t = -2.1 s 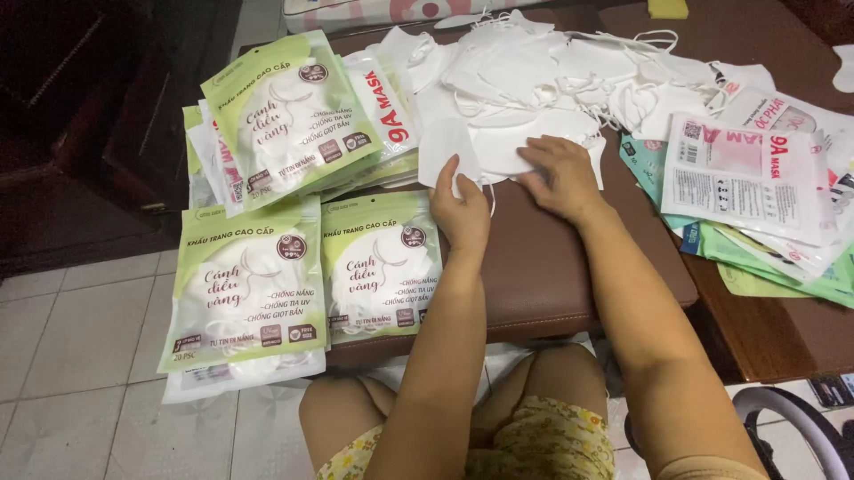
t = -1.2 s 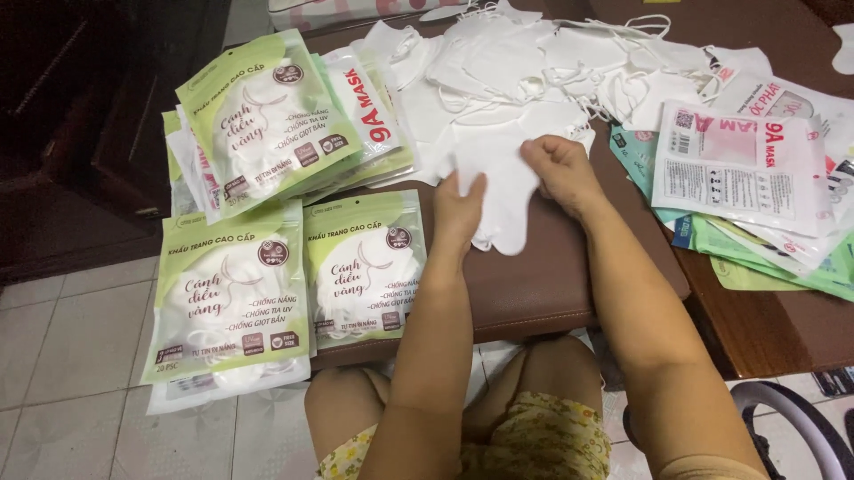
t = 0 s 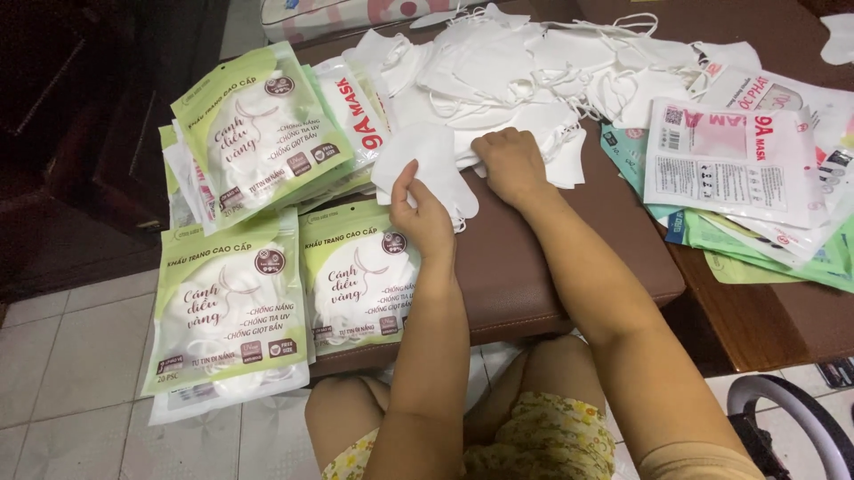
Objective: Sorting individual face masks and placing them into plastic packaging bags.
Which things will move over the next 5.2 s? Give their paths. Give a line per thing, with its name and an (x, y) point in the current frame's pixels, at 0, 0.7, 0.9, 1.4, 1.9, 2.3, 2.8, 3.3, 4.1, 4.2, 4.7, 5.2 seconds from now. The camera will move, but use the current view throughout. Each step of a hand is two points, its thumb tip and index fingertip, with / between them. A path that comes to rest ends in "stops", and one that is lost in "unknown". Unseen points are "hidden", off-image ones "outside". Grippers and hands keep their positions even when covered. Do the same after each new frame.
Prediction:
stack of white face masks: (424, 171) (440, 174) (437, 175) (434, 174) (442, 171) (454, 167) (470, 164) (455, 159) (459, 160) (458, 156) (455, 157) (453, 161)
bunch of loose white masks: (480, 61) (480, 61) (472, 54) (513, 79) (530, 141) (536, 139) (542, 156) (542, 156) (542, 156) (542, 156) hidden hidden
white face mask: hidden hidden hidden hidden hidden hidden hidden hidden (538, 146) (538, 146) (530, 144) (474, 151)
left hand: (414, 181)/(416, 163) (420, 187)/(421, 167) (418, 189)/(419, 167) (417, 178)/(414, 162) (426, 176)/(422, 157) (429, 171)/(427, 154) (455, 156)/(457, 140) (424, 142)/(446, 146) (437, 152)/(396, 114) (436, 153)/(440, 135) (431, 159)/(437, 144) (441, 158)/(428, 145)
right hand: (493, 160)/(478, 151) (474, 138)/(469, 60) (470, 122)/(462, 66) (545, 113)/(527, 85) (531, 158)/(560, 109) (529, 189)/(545, 108) (622, 149)/(629, 91) (620, 87)/(627, 75) (524, 158)/(539, 112) (528, 155)/(541, 112) (555, 111)/(556, 99) (501, 126)/(511, 115)

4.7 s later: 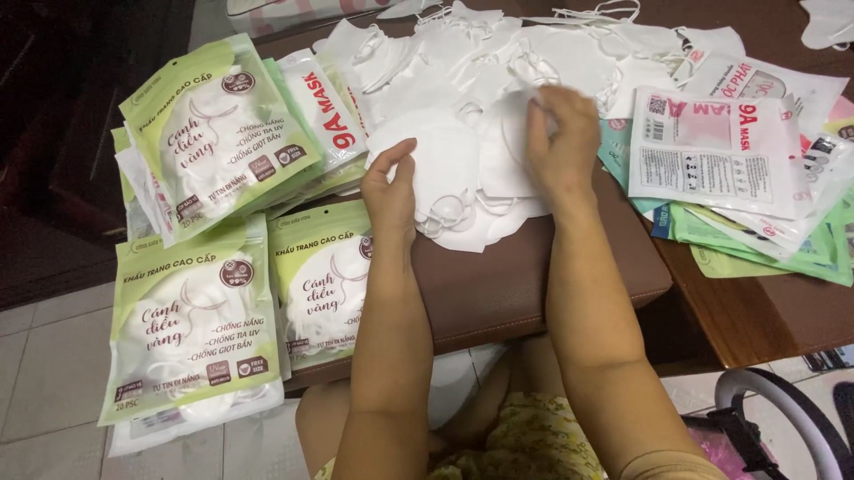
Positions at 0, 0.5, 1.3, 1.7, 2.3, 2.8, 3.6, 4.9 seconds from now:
stack of white face masks: (432, 160) (431, 163) (436, 165) (412, 153) (428, 161) (425, 160) (442, 170) (445, 176)
white face mask: (510, 144) (452, 152) hidden hidden hidden hidden hidden hidden
white face mask: hidden hidden hidden hidden (520, 145) (516, 154) (454, 147) hidden
left hand: (408, 163)/(413, 146) (418, 161)/(405, 148) (397, 140)/(414, 141) (398, 154)/(355, 129) (411, 159)/(418, 139) (408, 157)/(409, 140) (427, 150)/(422, 146) (419, 152)/(424, 155)
right hand: (533, 110)/(535, 96) (479, 126)/(489, 114) (483, 122)/(485, 111) (485, 203)/(486, 128) (516, 170)/(520, 154) (516, 197)/(510, 149) (485, 130)/(489, 122) (508, 127)/(511, 115)

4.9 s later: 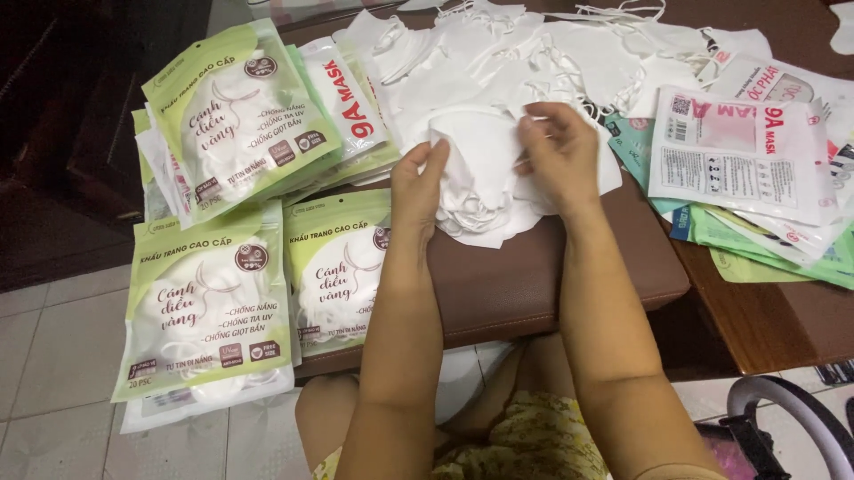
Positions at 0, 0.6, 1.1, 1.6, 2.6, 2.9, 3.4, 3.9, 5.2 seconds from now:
stack of white face masks: (460, 171) (451, 154) (446, 157) (478, 187) (476, 179) (479, 217) (479, 189) (443, 146) (452, 157)
white face mask: hidden (549, 155) (557, 132) (491, 163) hidden hidden hidden hidden hidden
white face mask: hidden hidden hidden hidden (573, 208) (489, 197) (481, 181) hidden hidden
left hand: (435, 146)/(439, 149) (426, 145)/(415, 139) (427, 158)/(437, 141) (458, 162)/(459, 165) (449, 156)/(450, 161) (502, 194)/(494, 194) (467, 164)/(461, 168) (416, 142)/(416, 142) (443, 138)/(425, 126)
right hand: (526, 123)/(530, 110) (557, 150)/(595, 122) (619, 97)/(624, 90) (534, 115)/(532, 110) (590, 104)/(591, 100) (506, 130)/(504, 102) (498, 169)/(508, 150) (479, 236)/(476, 198) (528, 123)/(529, 120)

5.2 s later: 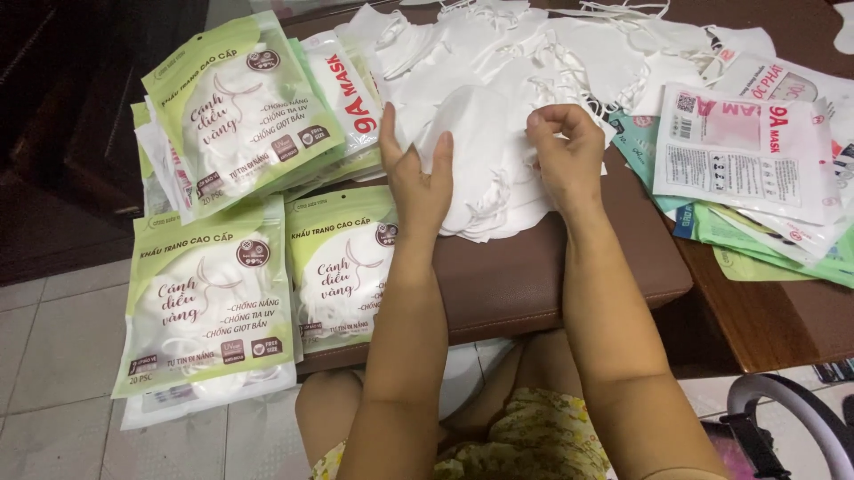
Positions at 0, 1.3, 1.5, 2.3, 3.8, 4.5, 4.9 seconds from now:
stack of white face masks: (456, 153) (439, 148) (439, 148) (434, 151) (472, 166) (442, 149) (449, 150)
white face mask: hidden (508, 151) (509, 148) (510, 128) hidden hidden hidden
left hand: (448, 134)/(430, 121) (412, 132)/(403, 134) (412, 133)/(403, 135) (422, 137)/(406, 136) (455, 138)/(461, 144) (404, 134)/(389, 110) (415, 140)/(387, 109)
right hand: (533, 120)/(535, 117) (494, 161)/(515, 122) (497, 162)/(512, 127) (567, 96)/(568, 119) (531, 117)/(538, 113) (492, 174)/(500, 150) (494, 175)/(498, 170)

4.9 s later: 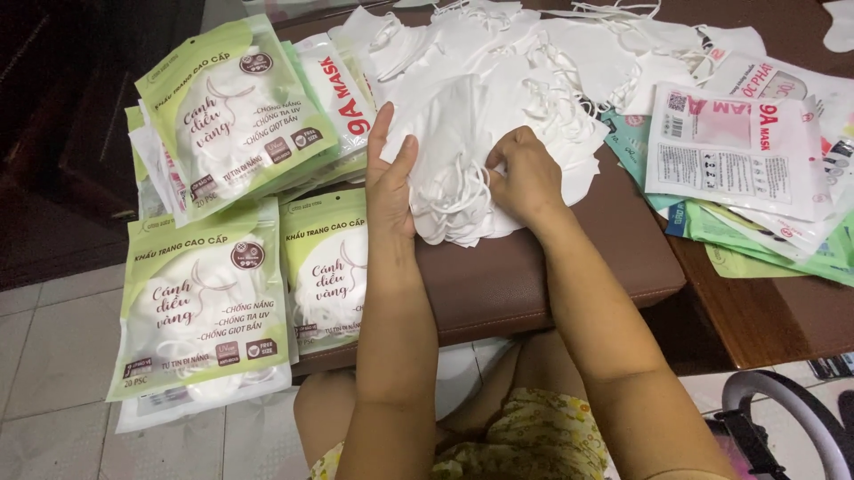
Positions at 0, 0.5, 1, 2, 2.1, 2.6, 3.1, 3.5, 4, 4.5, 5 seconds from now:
stack of white face masks: (443, 149) (441, 148) (440, 151) (457, 166) (457, 166) (461, 154) (431, 144) (421, 144) (458, 150) (416, 140) (443, 144)
white face mask: hidden (508, 159) (509, 151) (474, 149) (472, 149) (471, 141) hidden hidden hidden hidden hidden
white face mask: hidden hidden hidden hidden hidden hidden (511, 153) (532, 109) (471, 137) hidden hidden
white face mask: hidden hidden hidden hidden hidden hidden hidden hidden hidden (503, 143) (470, 127)
left hand: (408, 139)/(381, 109) (407, 139)/(385, 117) (400, 140)/(376, 121) (428, 145)/(411, 113) (429, 142)/(416, 129) (428, 144)/(423, 145) (395, 138)/(392, 138) (395, 135)/(384, 134) (440, 139)/(436, 138) (381, 131)/(386, 134) (418, 128)/(422, 127)
right hand: (489, 173)/(493, 169) (491, 176)/(499, 160) (536, 131)/(540, 129) (519, 118)/(529, 109) (518, 119)/(529, 111) (532, 109)/(536, 100) (485, 171)/(498, 151) (581, 99)/(589, 91) (520, 112)/(517, 115) (510, 143)/(517, 130) (513, 123)/(531, 118)

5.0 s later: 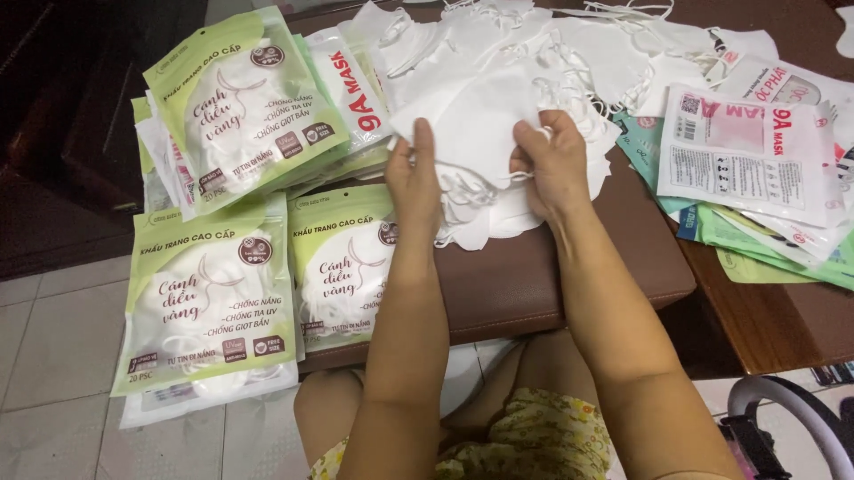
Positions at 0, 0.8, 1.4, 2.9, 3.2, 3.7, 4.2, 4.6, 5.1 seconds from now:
stack of white face masks: (451, 144) (421, 134) (420, 135) (442, 135) (441, 132) (424, 138) (441, 140) (475, 160) (440, 136)
white face mask: hidden (511, 159) (515, 134) hidden hidden hidden hidden hidden hidden
white face mask: hidden hidden hidden hidden (527, 142) (524, 128) (540, 131) (488, 152) hidden
left hand: (426, 128)/(429, 126) (391, 136)/(383, 143) (389, 137)/(381, 140) (416, 140)/(412, 135) (412, 136)/(411, 129) (405, 138)/(391, 140) (437, 145)/(420, 140) (467, 151)/(455, 146) (403, 134)/(409, 126)
right hand: (521, 123)/(540, 119) (498, 175)/(502, 159) (552, 117)/(554, 109) (532, 117)/(533, 112) (467, 161)/(484, 135) (565, 114)/(573, 107) (600, 99)/(607, 101) (535, 116)/(538, 121) (490, 184)/(498, 151)

